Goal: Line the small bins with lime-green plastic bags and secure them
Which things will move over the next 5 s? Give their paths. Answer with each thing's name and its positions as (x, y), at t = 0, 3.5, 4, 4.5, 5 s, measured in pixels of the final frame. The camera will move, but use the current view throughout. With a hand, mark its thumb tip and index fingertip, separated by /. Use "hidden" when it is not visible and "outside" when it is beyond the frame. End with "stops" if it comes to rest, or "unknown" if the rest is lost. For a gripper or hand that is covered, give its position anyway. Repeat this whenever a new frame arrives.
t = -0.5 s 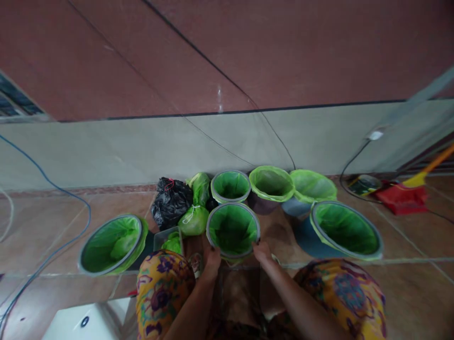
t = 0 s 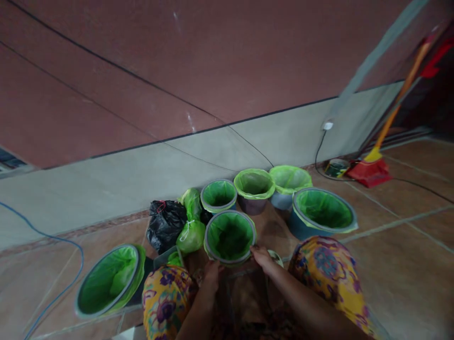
blue bin with green liner and grey rim: (231, 238) (276, 220) stops
left hand: (219, 260)/(219, 260) (252, 248)/(251, 245) (250, 255)/(248, 253) (255, 244)/(253, 246) (267, 230)/(264, 231)
right hand: (250, 247)/(247, 251) (284, 238)/(282, 236) (282, 233)/(280, 235) (340, 209)/(351, 211) unknown

